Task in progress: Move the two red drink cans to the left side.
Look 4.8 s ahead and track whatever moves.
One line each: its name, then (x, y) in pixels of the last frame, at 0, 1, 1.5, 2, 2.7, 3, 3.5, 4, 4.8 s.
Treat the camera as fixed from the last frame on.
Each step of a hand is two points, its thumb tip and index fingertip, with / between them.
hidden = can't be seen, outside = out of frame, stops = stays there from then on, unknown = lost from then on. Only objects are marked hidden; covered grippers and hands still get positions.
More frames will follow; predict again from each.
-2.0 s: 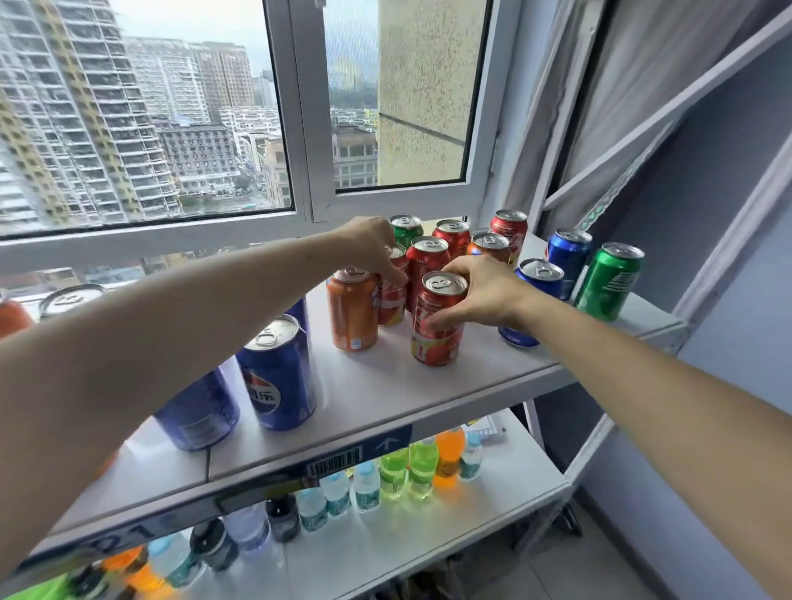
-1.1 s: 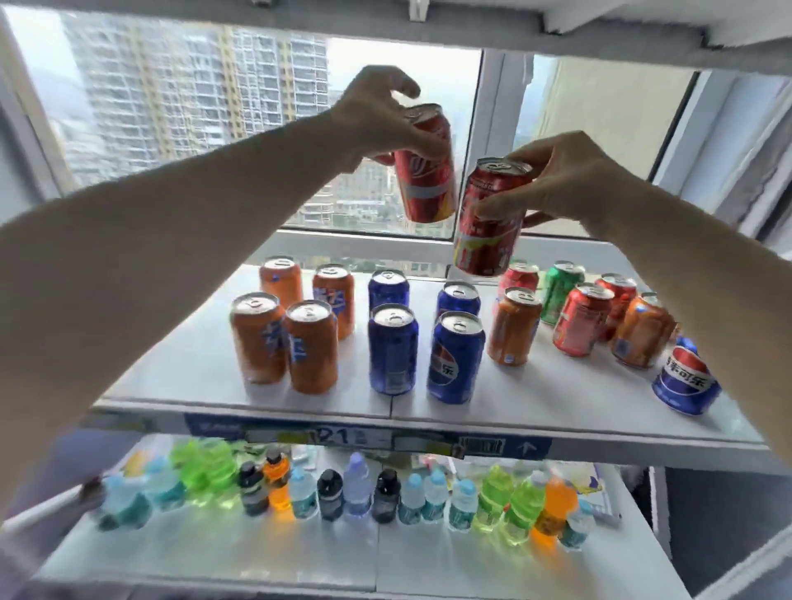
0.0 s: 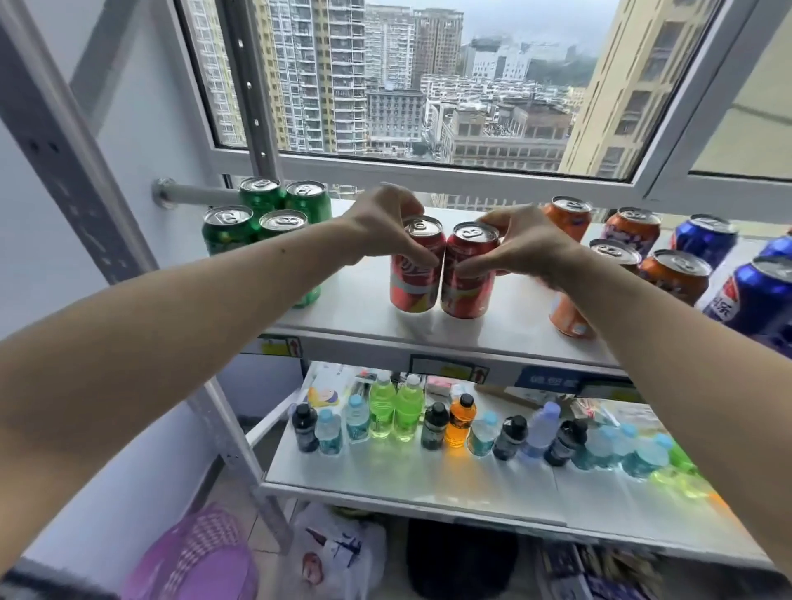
red Coca-Cola can: outside outside outside outside outside outside (717, 84) (455, 127) (409, 208)
red Coca-Cola can: outside outside outside outside outside outside outside (544, 149) (465, 215)
left hand: (434, 263)/(420, 216) outside outside outside outside outside (716, 84)/(680, 34) (461, 131)/(448, 86) (418, 224)/(419, 186)
right hand: (456, 274)/(466, 237) outside outside outside outside outside outside (529, 156)/(541, 109) (455, 238)/(464, 192)

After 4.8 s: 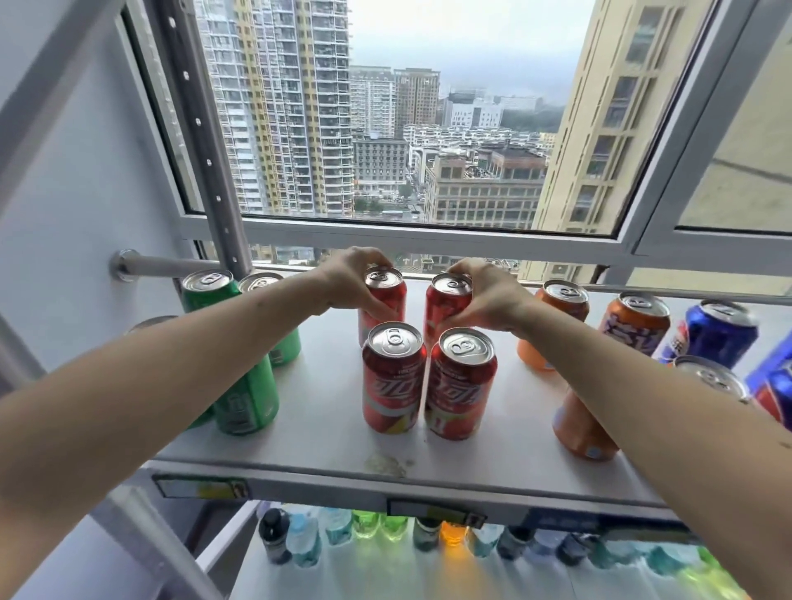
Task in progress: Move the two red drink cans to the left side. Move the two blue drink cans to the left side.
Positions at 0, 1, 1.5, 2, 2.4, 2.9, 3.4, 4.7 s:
blue Pepsi can: outside outside outside outside outside outside outside (651, 292)
blue Pepsi can: outside outside outside outside outside outside outside (769, 306)
left hand: (394, 318)/(394, 271) outside outside outside outside outside outside (651, 318)/(645, 291)
right hand: (437, 332)/(445, 276) outside outside outside outside outside outside (750, 322)/(717, 286)

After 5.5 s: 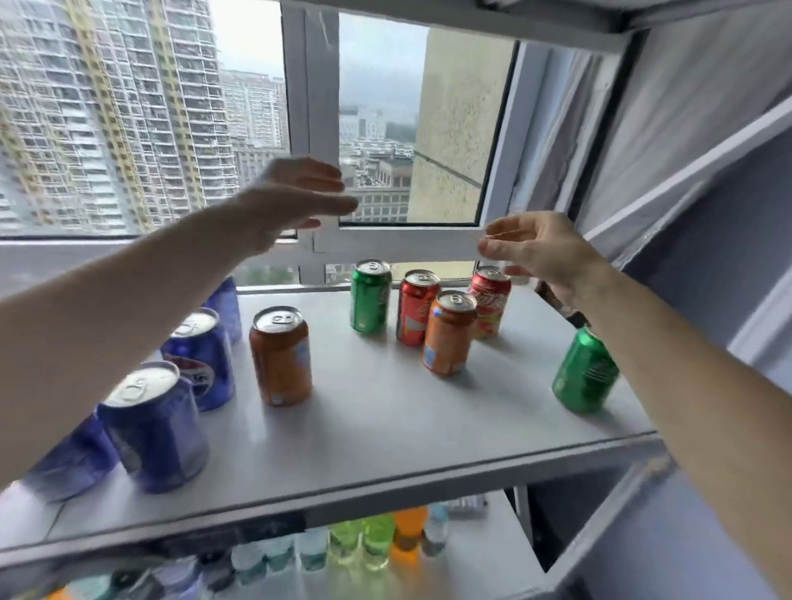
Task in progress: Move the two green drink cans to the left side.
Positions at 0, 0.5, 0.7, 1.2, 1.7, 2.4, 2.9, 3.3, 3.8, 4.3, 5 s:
green Sprite can: (370, 297) (370, 297) (370, 297) (371, 295) (357, 248) outside hidden outside outside outside outside
green Sprite can: (587, 370) (587, 370) (587, 365) (556, 351) (564, 308) (16, 276) outside outside outside outside outside
left hand: (352, 208)/(344, 181) (435, 280)/(404, 247) (397, 298)/(355, 263) (394, 292)/(365, 272) (379, 241)/(347, 224) outside unknown
right hand: (476, 249)/(485, 236) (579, 357)/(613, 301) (564, 370)/(593, 336) (534, 351)/(558, 321) (539, 309)/(554, 274) outside/(14, 224) unknown

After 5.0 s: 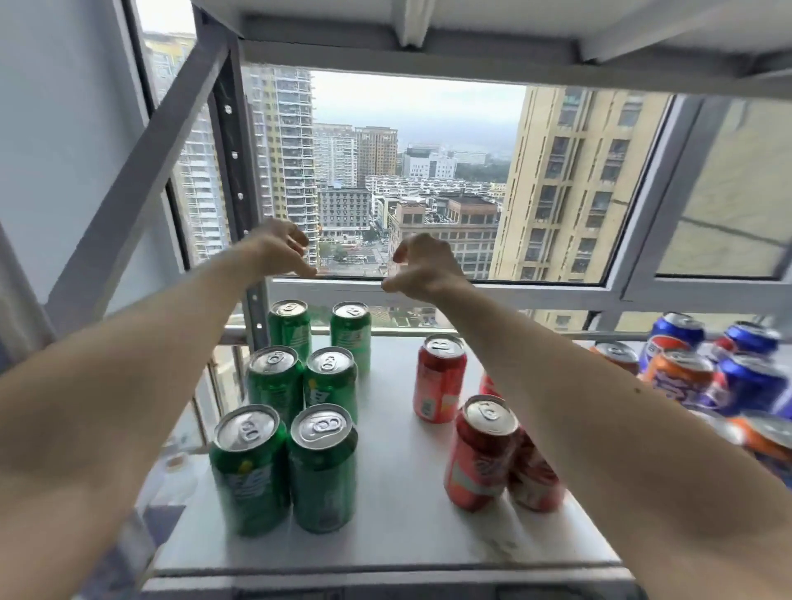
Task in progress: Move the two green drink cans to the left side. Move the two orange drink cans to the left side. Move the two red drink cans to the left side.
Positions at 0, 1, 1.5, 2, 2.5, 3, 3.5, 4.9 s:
orange Fanta can: outside outside outside outside outside outside (716, 259) (563, 333)
orange Fanta can: outside outside outside outside outside outside outside (632, 334)
left hand: (313, 279)/(308, 252) outside outside outside outside outside (756, 265)/(696, 216) (615, 310)/(579, 288)
right hand: (386, 290)/(398, 271) outside outside outside outside outside outside/(780, 223) (657, 318)/(665, 299)

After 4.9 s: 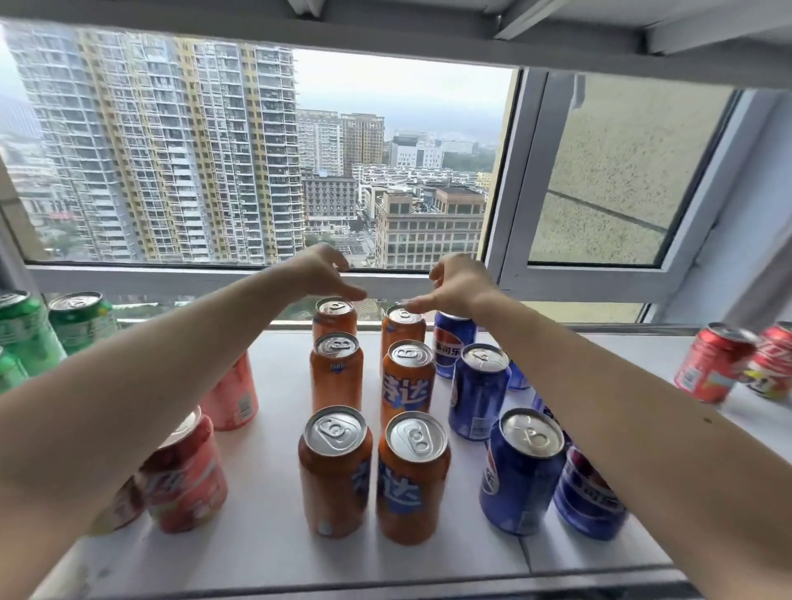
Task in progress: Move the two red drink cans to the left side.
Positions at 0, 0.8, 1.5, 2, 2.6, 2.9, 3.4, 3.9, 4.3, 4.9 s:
red Coca-Cola can: (714, 362) (714, 362) (711, 362) (691, 300) (245, 260) (98, 238) (133, 267) (183, 309) (184, 314) (190, 317)
red Coca-Cola can with yellow print: (772, 361) (772, 361) outside (769, 299) (447, 283) (287, 261) (226, 288) (240, 320) (245, 319) (246, 318)
left hand: (366, 299)/(350, 275) (760, 344)/(693, 308) (747, 384)/(705, 348) (740, 328)/(681, 283) (282, 302)/(245, 234) (131, 273)/(99, 211) (149, 285)/(133, 252) (191, 333)/(172, 307) (179, 339)/(176, 307) (194, 320)/(196, 293)
right hand: (400, 308)/(429, 287) outside (764, 339)/(774, 330) (737, 274)/(733, 261) (398, 249)/(434, 234) (227, 231)/(288, 222) (184, 270)/(231, 268) (201, 328)/(254, 302) (206, 322)/(257, 301) (227, 318)/(252, 306)

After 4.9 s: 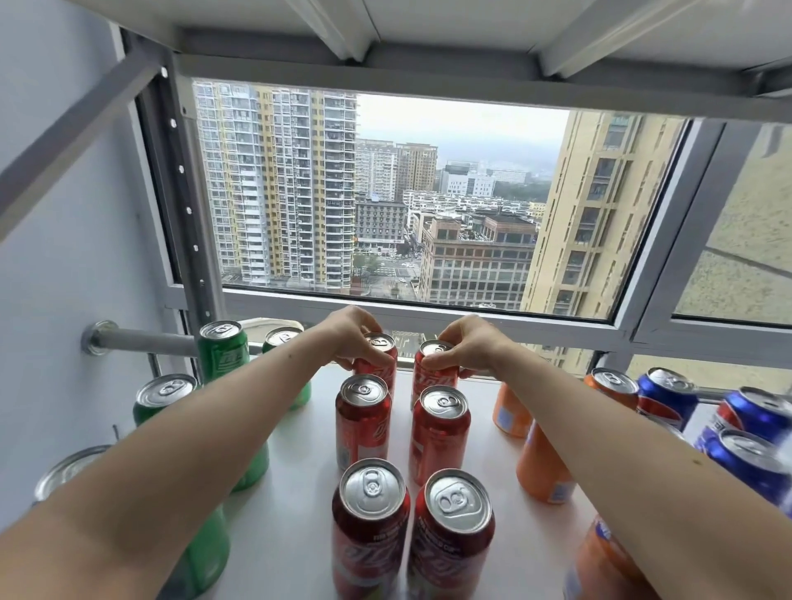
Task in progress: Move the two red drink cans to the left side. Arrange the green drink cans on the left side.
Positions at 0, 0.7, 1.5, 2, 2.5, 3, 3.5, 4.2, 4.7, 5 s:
red Coca-Cola can: (370, 529) (370, 529) (370, 529) (370, 529) (369, 549) (367, 553) stops
red Coca-Cola can: (450, 538) (450, 538) (450, 538) (450, 538) (449, 556) (445, 557) (447, 564) stops
green Sprite can: (68, 476) (68, 476) (68, 476) (68, 476) (68, 476) (68, 476) (68, 476) (109, 513) (114, 512) (123, 506)
green Sprite can: (198, 557) (198, 557) (198, 557) (198, 557) (198, 557) (198, 557) (198, 557) (185, 525) (199, 519) (204, 518)
left hand: (392, 367)/(381, 335) (384, 364)/(372, 330) (388, 419)/(397, 386) (390, 488)/(395, 413) (370, 562)/(393, 468) (372, 574)/(393, 470) (236, 547)/(242, 383) (106, 580)/(105, 500) (112, 579)/(111, 498) (103, 594)/(114, 500)
right hand: (423, 366)/(437, 354) (428, 371)/(453, 352) (435, 431)/(429, 394) (435, 489)/(445, 436) (453, 557)/(424, 481) (447, 574)/(436, 470) (358, 543)/(391, 432) (151, 567)/(214, 466) (116, 599)/(226, 494) outside/(227, 499)

